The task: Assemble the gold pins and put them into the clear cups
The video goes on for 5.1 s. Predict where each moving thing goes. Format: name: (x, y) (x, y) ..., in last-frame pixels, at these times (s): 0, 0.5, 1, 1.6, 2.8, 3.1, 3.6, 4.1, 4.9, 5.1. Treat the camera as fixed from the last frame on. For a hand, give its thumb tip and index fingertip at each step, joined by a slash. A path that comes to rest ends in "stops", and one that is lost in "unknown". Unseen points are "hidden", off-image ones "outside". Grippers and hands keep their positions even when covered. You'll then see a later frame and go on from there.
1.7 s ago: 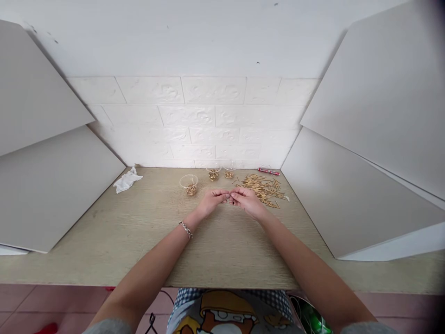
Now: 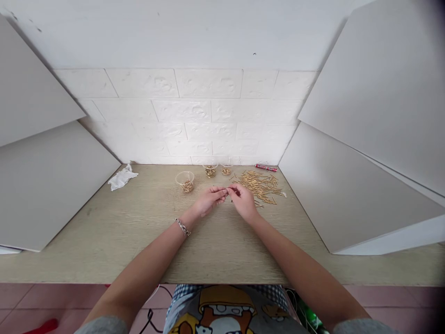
left hand: (229, 192)/(230, 192) (226, 195)/(227, 194) (224, 192)/(224, 187) (225, 193)/(227, 191) (224, 193)/(225, 195) (225, 194)/(225, 195) (225, 194)/(226, 194) (222, 188)/(221, 187) stops

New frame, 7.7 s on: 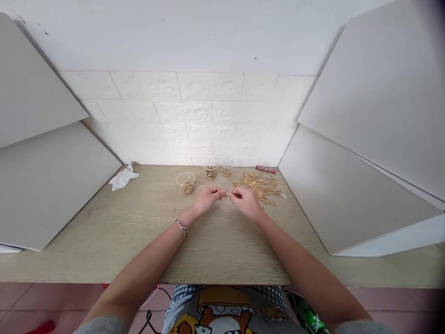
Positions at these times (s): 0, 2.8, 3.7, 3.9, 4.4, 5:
left hand: (228, 192)/(226, 198) (226, 187)/(224, 197) (221, 189)/(223, 191) (227, 198)/(228, 189) (224, 199)/(225, 193) (224, 196)/(225, 198)

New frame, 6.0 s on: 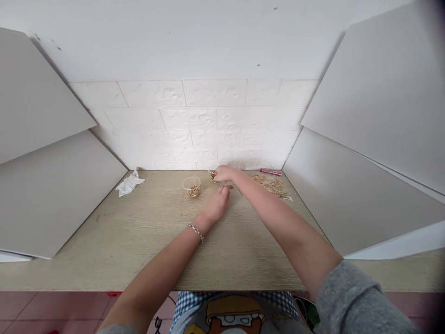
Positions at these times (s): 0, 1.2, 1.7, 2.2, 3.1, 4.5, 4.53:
left hand: (227, 195)/(232, 190) (224, 195)/(226, 193) (230, 198)/(231, 203) (232, 196)/(233, 202) (234, 198)/(230, 205) (233, 197)/(232, 199) (233, 197)/(232, 199)
right hand: (218, 182)/(219, 183) (239, 186)/(234, 186) (233, 197)/(232, 197) (232, 200)/(229, 195) (234, 196)/(229, 202) (239, 190)/(238, 198) (239, 190)/(238, 197)

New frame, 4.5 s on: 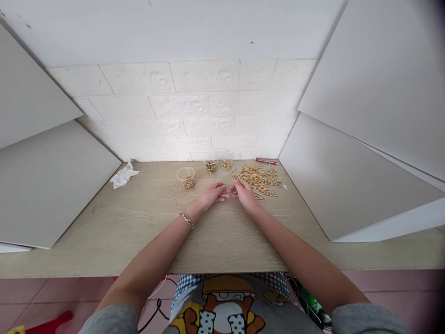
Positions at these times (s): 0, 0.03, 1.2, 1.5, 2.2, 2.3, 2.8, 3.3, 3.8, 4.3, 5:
left hand: (227, 187)/(226, 189) (227, 186)/(226, 189) (224, 181)/(223, 186) (221, 178)/(220, 189) (227, 185)/(227, 188) (227, 186)/(227, 188) (226, 187)/(227, 190) (227, 186)/(228, 190) (228, 185)/(228, 189) stops

